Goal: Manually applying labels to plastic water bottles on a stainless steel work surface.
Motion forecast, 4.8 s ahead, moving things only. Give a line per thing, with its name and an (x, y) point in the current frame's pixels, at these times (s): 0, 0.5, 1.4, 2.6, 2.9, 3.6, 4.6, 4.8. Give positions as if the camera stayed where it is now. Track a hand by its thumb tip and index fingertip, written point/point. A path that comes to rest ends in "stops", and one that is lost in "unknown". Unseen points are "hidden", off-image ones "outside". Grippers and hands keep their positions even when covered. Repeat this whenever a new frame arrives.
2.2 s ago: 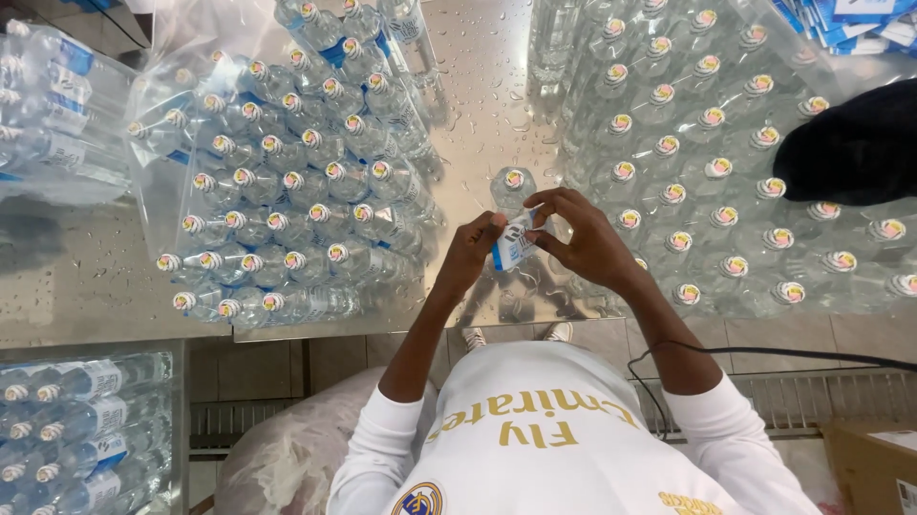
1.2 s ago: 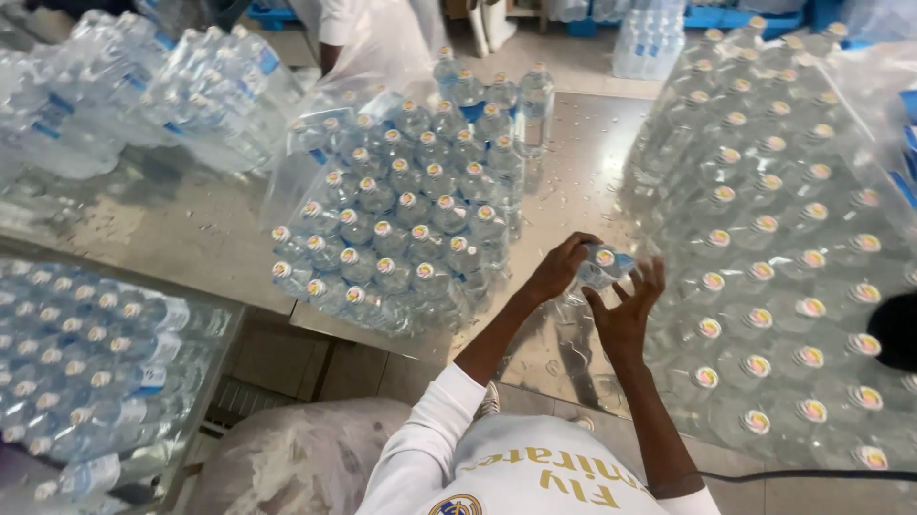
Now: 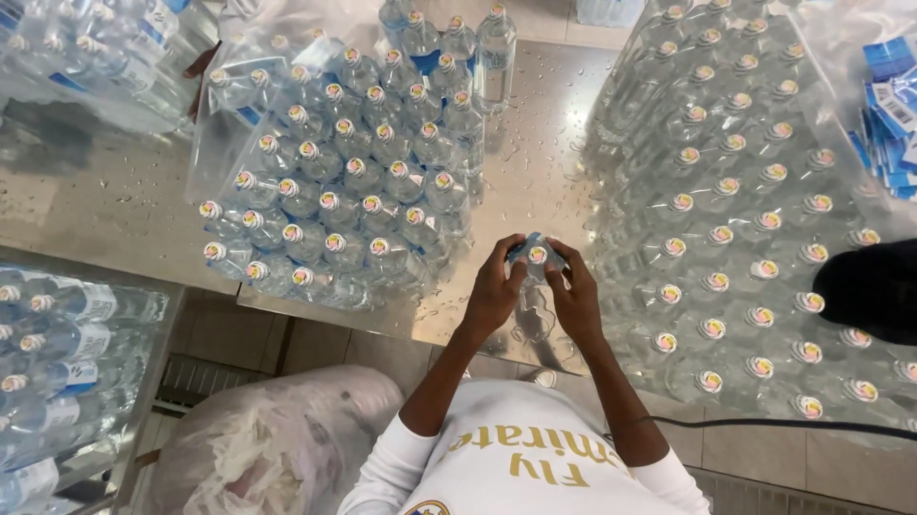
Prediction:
blue and white label sleeve: (536, 255) (536, 257) (538, 261) (536, 268) stops
right hand: (547, 264)/(548, 240) (556, 259)/(552, 237) (561, 259)/(559, 237) (548, 276)/(559, 242) (557, 279)/(559, 248) stops

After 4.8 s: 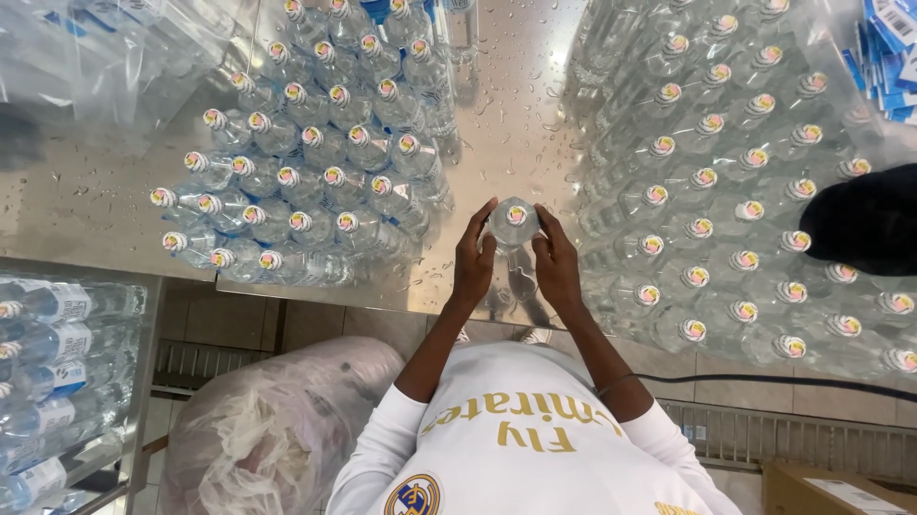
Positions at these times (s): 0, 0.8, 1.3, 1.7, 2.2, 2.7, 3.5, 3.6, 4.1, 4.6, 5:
clear water bottle: (513, 227) (511, 228) (508, 229) (513, 229) (512, 229) (511, 232) (497, 184) (481, 153) (443, 127) stops
blue and white label sleeve: (513, 233) (509, 238) (507, 238) (509, 238) (510, 240) (508, 243) (496, 196) (481, 167) hidden hidden hidden
blue and white label sleeve: hidden hidden hidden hidden hidden hidden hidden hidden hidden outside (607, 190)
left hand: (490, 236)/(495, 200) (481, 220)/(488, 215) (477, 217)/(485, 216) (472, 220)/(479, 219) (485, 219)/(499, 201) (484, 217)/(496, 204) (453, 214)/(456, 215) (449, 224)/(451, 225) (462, 259)/(463, 254) (508, 275)/(510, 268) (543, 242)/(555, 193)
right hand: (539, 241)/(538, 207) (541, 216)/(529, 200) (527, 235)/(532, 207) (527, 226)/(525, 202) (523, 228)/(526, 200) (489, 263)/(528, 218) (488, 209)/(514, 178) (475, 184)/(497, 147) (629, 23)/(621, 8) outside (624, 201)/(624, 166)

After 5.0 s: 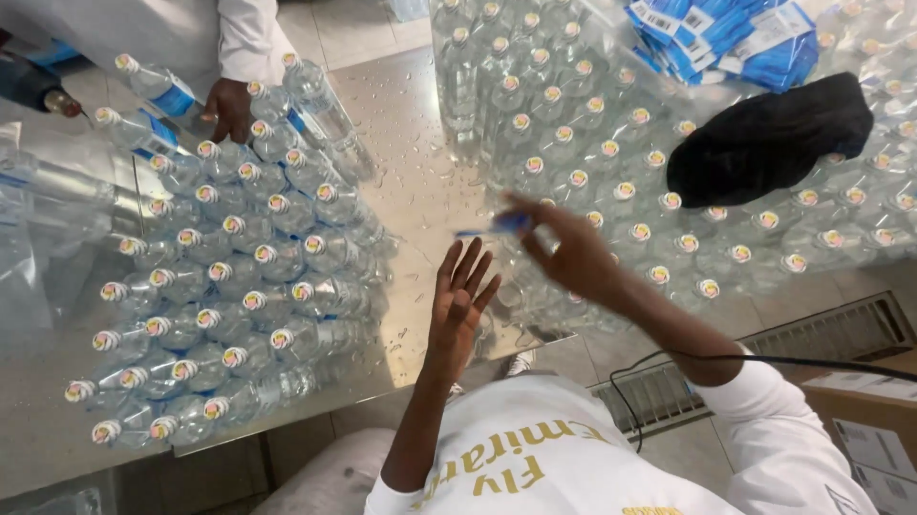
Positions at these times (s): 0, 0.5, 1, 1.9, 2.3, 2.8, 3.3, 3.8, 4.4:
clear water bottle: (560, 306) (552, 308) (465, 305) (430, 297) stops
blue and white label sleeve: (496, 226) (428, 326) (394, 346) (433, 309) (462, 323) (460, 307) (467, 324) (462, 334) (470, 351)
left hand: (461, 291)/(460, 242) (420, 328)/(413, 315) (387, 350)/(383, 333) (389, 304)/(409, 306) (440, 279)/(464, 317) (467, 307)/(435, 283) (462, 323)/(448, 308) (456, 325)/(448, 310) (454, 339)/(460, 336)
right hand: (514, 229)/(500, 202) (564, 314)/(568, 290) (473, 290)/(483, 280) (431, 278)/(455, 287) (448, 286)/(479, 307) (464, 304)/(468, 277) (472, 324)/(464, 298) (467, 328)/(461, 319) (471, 336)/(478, 331)

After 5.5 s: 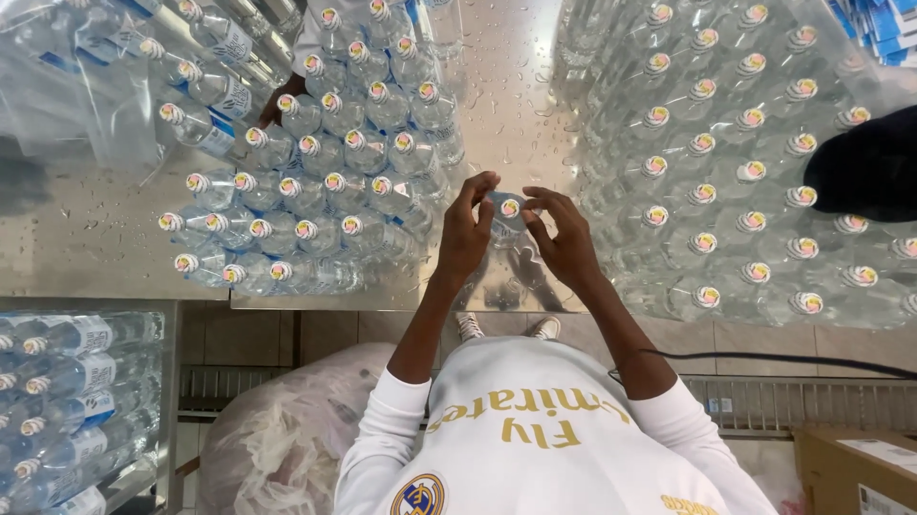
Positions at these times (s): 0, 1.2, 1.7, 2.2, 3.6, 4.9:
right hand: (525, 213)/(523, 207) (533, 215)/(520, 185) (527, 207)/(512, 180) (531, 218)/(520, 192) stops

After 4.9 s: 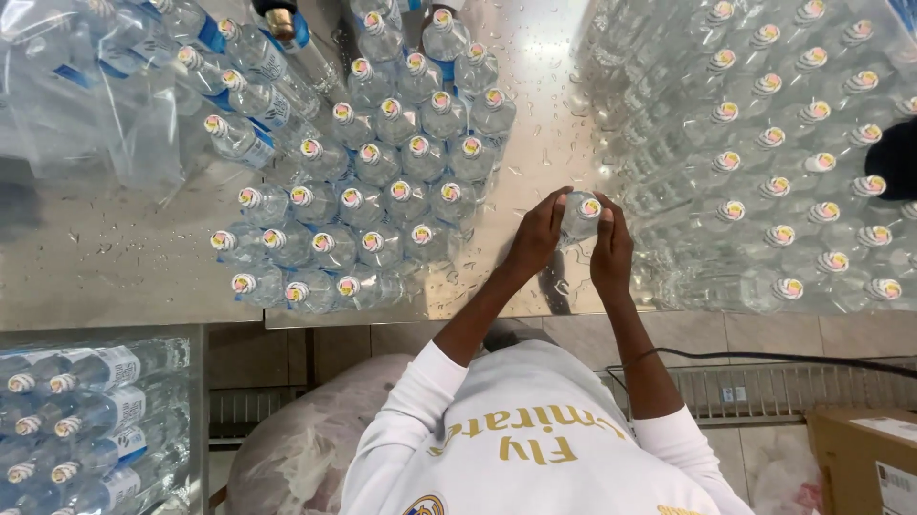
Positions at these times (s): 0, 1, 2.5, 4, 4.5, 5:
left hand: (564, 198)/(574, 189) (552, 210)/(564, 190) (566, 220)/(562, 202) (549, 210)/(559, 195) (567, 204)/(575, 196) (561, 202)/(567, 189)
right hand: (608, 211)/(597, 193) (608, 221)/(595, 202) (588, 243)/(597, 193) (580, 253)/(610, 191) stops

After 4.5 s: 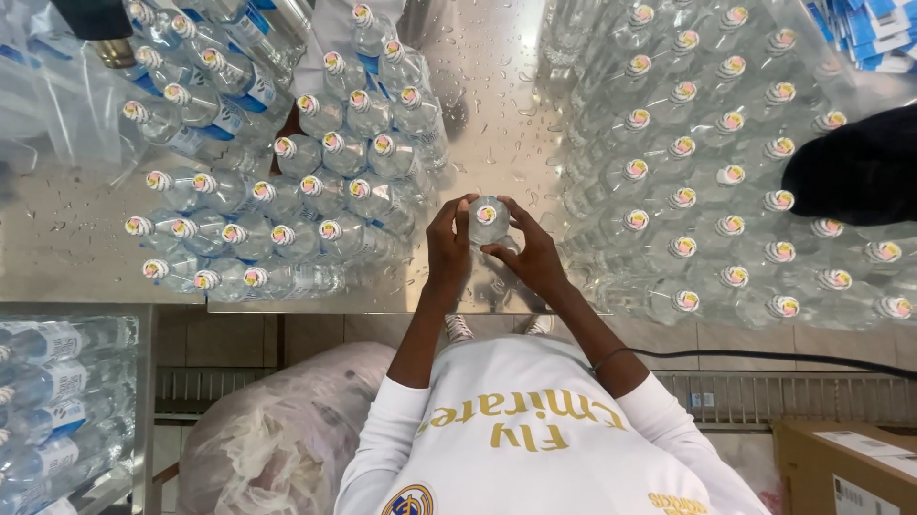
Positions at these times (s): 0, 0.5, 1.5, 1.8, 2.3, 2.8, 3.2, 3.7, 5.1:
clear water bottle: (487, 225) (486, 226) (484, 227) (481, 230) (428, 191) stops
blue and white label sleeve: (487, 236) (486, 237) (485, 238) (482, 243) (433, 199) stops
clear water bottle: (619, 233) (619, 233) (619, 233) (619, 233) (619, 233) (611, 231) (539, 235) stops
blue and white label sleeve: hidden hidden hidden hidden hidden hidden hidden outside (537, 256)
left hand: (463, 204)/(478, 196) (469, 201)/(478, 188) (452, 199)/(467, 187) (450, 219)/(457, 212) (436, 243)/(428, 236) (479, 234)/(471, 217) (555, 269)/(516, 218) (515, 274)/(471, 252) (538, 239)/(535, 238)
right hand: (479, 250)/(504, 195) (477, 251)/(505, 194) (471, 253)/(504, 194) (471, 258)/(499, 219) (447, 220)/(443, 170) (608, 221)/(631, 217) (558, 226)/(564, 211) outside/(845, 8) (580, 221)/(564, 229)

